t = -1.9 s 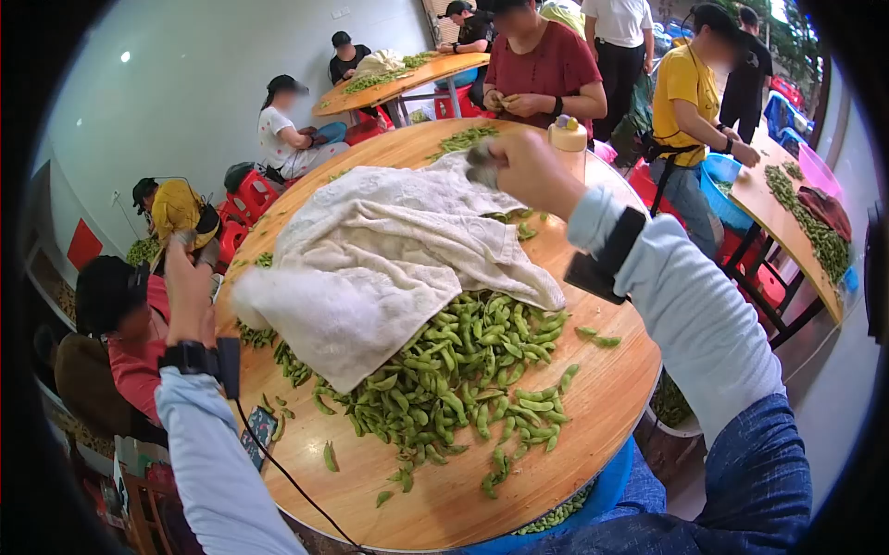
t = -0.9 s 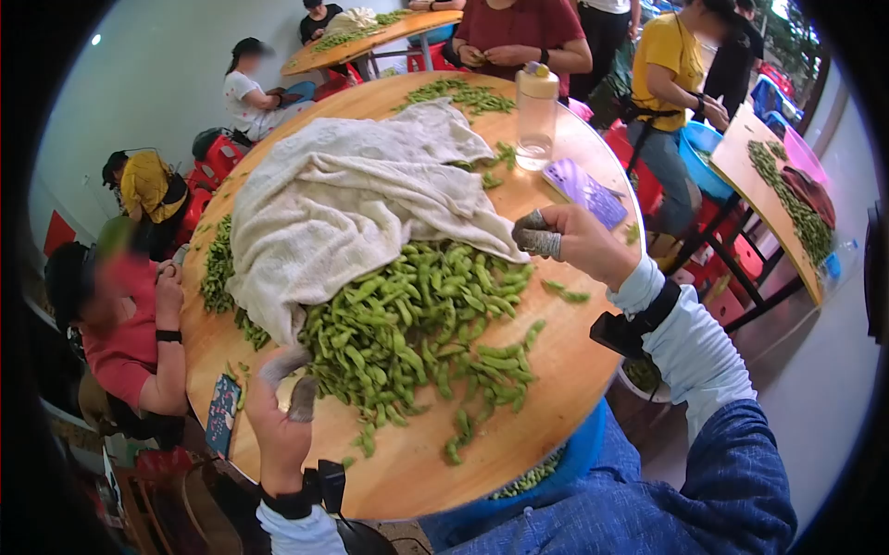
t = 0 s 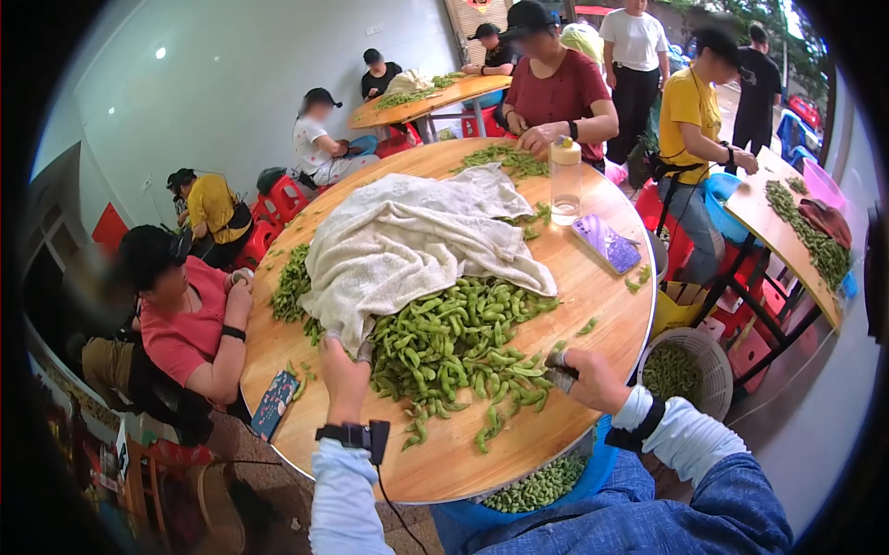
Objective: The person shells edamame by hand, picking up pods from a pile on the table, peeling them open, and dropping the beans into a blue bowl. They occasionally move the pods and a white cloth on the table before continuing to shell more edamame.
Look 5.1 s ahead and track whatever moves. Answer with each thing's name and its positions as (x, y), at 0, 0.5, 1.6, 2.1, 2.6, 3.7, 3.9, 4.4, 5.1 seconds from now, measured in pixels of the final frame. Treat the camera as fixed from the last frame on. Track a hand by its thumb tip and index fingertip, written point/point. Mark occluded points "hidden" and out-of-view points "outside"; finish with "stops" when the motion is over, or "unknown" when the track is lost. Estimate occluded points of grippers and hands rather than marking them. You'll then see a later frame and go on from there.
green edamame pod: hidden hidden (424, 426) (454, 443) (492, 464) (511, 459) (512, 468) (515, 460) (518, 461)
left hand: (360, 343)/(345, 329) (340, 377)/(332, 363) (421, 435)/(415, 437) (450, 457)/(446, 452) (486, 467)/(481, 459) (510, 473)/(512, 473) (510, 474)/(515, 476) (507, 474)/(513, 474) (510, 478)/(510, 466)
right hand: (550, 375)/(552, 365) (568, 370)/(566, 360) (553, 438)/(548, 425) (505, 458)/(499, 441) (502, 456)/(495, 456) (523, 455)/(513, 454) (519, 464)/(507, 462) (526, 463)/(516, 462) (525, 466)/(518, 466)

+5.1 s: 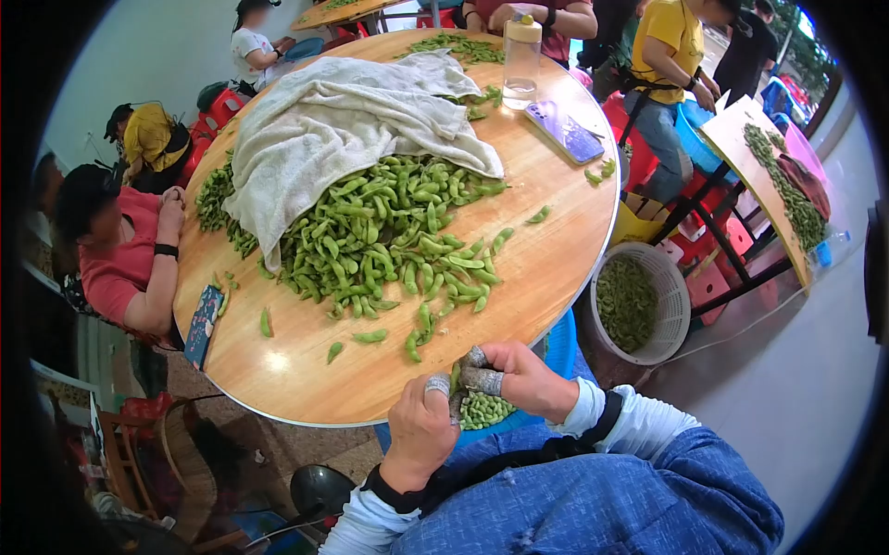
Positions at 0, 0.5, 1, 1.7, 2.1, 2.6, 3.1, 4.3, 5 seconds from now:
green edamame pod: (456, 376) (461, 387) (591, 336) hidden hidden hidden hidden hidden hidden
green edamame pod: (413, 345) (413, 345) (413, 345) (439, 386) (455, 394) (461, 378) (450, 383) (461, 369) (463, 382)
left hand: (447, 396)/(445, 382) (453, 394)/(454, 385) (460, 400)/(441, 390) (438, 397)/(443, 400) (449, 401)/(451, 409) (469, 397)/(457, 392) (438, 380)/(445, 388) (464, 392)/(463, 387) (469, 406)/(473, 411)
right hand: (463, 382)/(454, 382) (478, 402)/(473, 389) (604, 339)/(598, 330) (457, 385)/(444, 384) (465, 391)/(459, 394) (474, 367)/(466, 370) (468, 385)/(454, 384) (470, 370)/(455, 369) (472, 386)/(467, 390)

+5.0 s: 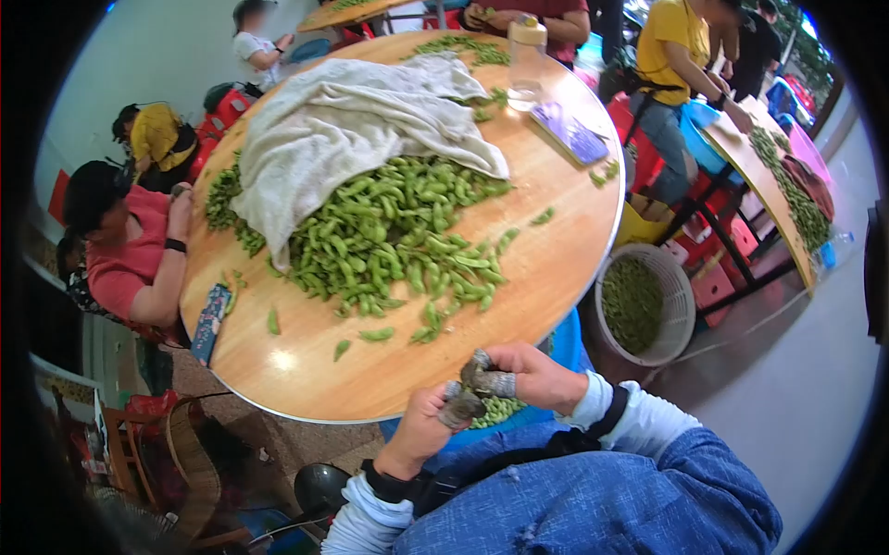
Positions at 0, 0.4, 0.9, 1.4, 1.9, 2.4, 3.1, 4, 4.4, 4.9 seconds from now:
left hand: (474, 402)/(477, 408) (471, 396)/(476, 400) (469, 388)/(461, 391) (463, 388)/(456, 371) (450, 382)/(456, 370) (443, 369)/(452, 359) (459, 370)/(459, 357) (468, 384)/(458, 369) (495, 421)/(495, 397) (387, 339)/(380, 320)
right hand: (476, 383)/(472, 387) (475, 381)/(470, 389) (468, 375)/(463, 377) (474, 379)/(470, 375) (470, 385)/(463, 371) (486, 349)/(476, 345) (489, 377)/(478, 367) (502, 395)/(490, 381) (563, 368)/(546, 352) (579, 328)/(574, 323)

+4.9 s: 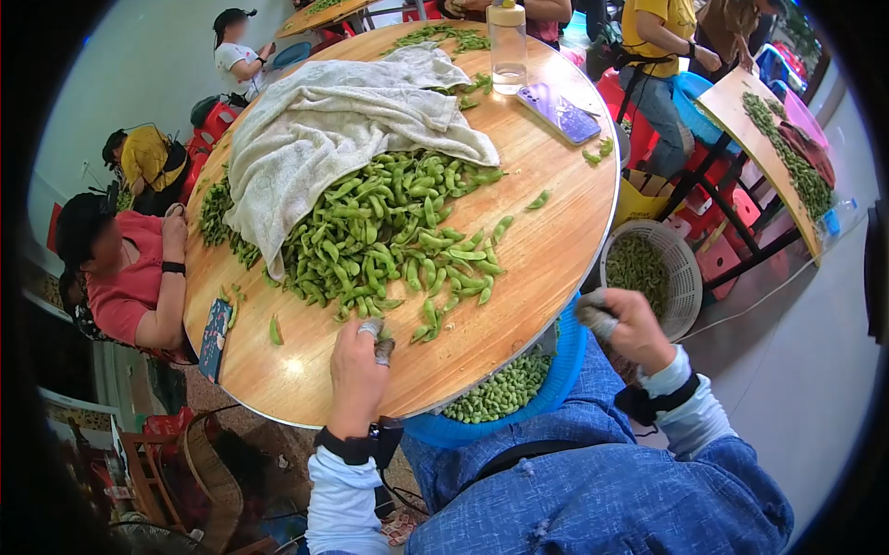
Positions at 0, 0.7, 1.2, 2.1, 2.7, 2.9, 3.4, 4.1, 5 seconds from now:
green edamame pod: (381, 334) (460, 367) (461, 362) (476, 372) (473, 369) (476, 369) (471, 374) (470, 384) (467, 387)
left hand: (386, 341)/(378, 323) (450, 368)/(446, 355) (459, 375)/(465, 374) (473, 391)/(470, 368) (455, 404)/(458, 383) (455, 407)/(458, 382) (465, 401)/(461, 386) (462, 386)/(464, 393) (466, 398)/(476, 388)
right hand: (582, 317)/(577, 311) (483, 375)/(470, 359) (491, 353)/(480, 337) (490, 361)/(483, 368) (487, 372)/(477, 376) (487, 373)/(475, 374) (482, 369)/(472, 373) (483, 389)/(477, 387) (486, 389)/(481, 386)

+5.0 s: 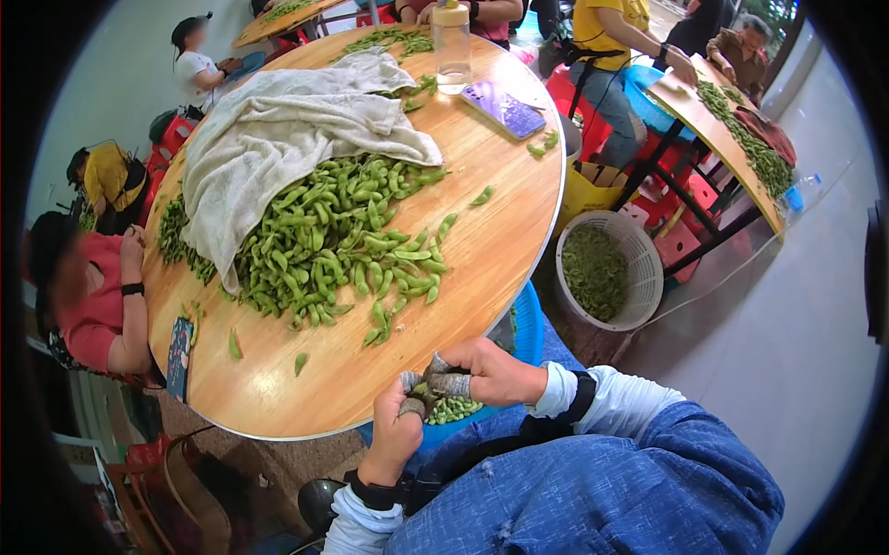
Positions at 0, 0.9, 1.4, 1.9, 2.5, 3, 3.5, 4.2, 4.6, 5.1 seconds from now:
green edamame pod: (422, 387) (463, 365) (448, 366) (491, 356) (482, 352) (593, 272) hidden hidden hidden hidden
small green edamame pod: (300, 364) (300, 364) (300, 364) (300, 364) (300, 364) (300, 364) (300, 364) (287, 361) (300, 368) (435, 357)
left hand: (421, 398)/(431, 387) (459, 369)/(463, 369) (461, 375)/(455, 348) (471, 370)/(472, 353) (484, 361)/(479, 339) (477, 406)/(504, 389) (452, 390)/(442, 367) (298, 361)/(286, 352) (311, 365)/(305, 354) (425, 364)/(420, 346)
right hand: (438, 387)/(433, 384) (474, 365)/(473, 368) (489, 375)/(477, 362) (517, 346)/(515, 341) (513, 361)/(506, 354) (613, 275)/(607, 265) (500, 342)/(486, 314) (577, 276)/(572, 266) (527, 320)/(526, 314) (452, 363)/(442, 353)

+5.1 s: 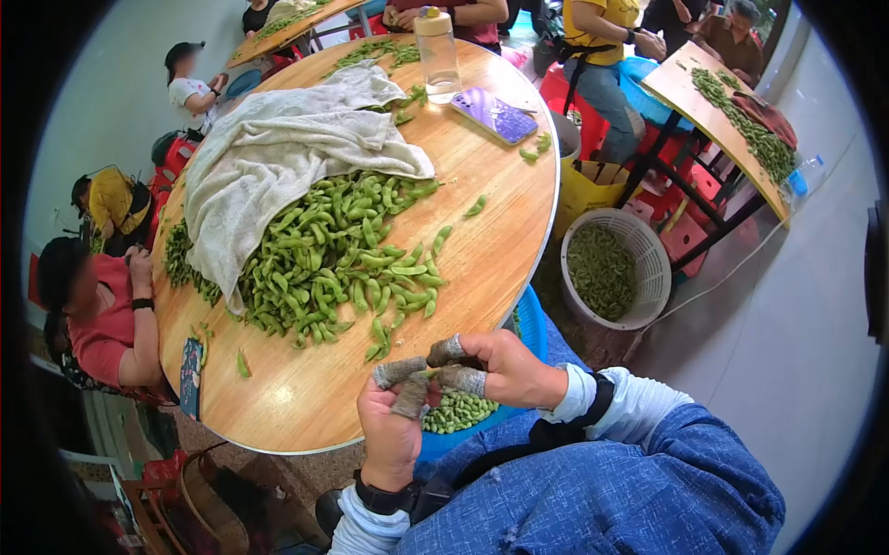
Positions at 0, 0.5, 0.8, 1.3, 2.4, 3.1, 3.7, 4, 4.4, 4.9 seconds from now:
small green edamame pod: (431, 372) (427, 390) (426, 385) (432, 391) (430, 384) (437, 410) (584, 290) hidden hidden hidden
green edamame pod: hidden hidden hidden (373, 353) (373, 353) (373, 353) (373, 353) (385, 335) (387, 347) (417, 366)
left hand: (420, 380)/(414, 362) (435, 402)/(440, 405) (429, 398)/(433, 394) (431, 406)/(430, 405) (428, 386)/(424, 380) (428, 404)/(438, 403) (414, 408)/(422, 378) (370, 339)/(376, 324) (382, 359)/(382, 345) (413, 383)/(389, 354)
right hand: (445, 379)/(436, 368) (443, 389)/(433, 389) (440, 395)/(430, 393) (443, 398)/(428, 401) (439, 388)/(435, 391) (453, 413)/(453, 402) (599, 289)/(594, 279) (547, 311)/(532, 312) (438, 361)/(422, 352) (425, 379)/(410, 375)

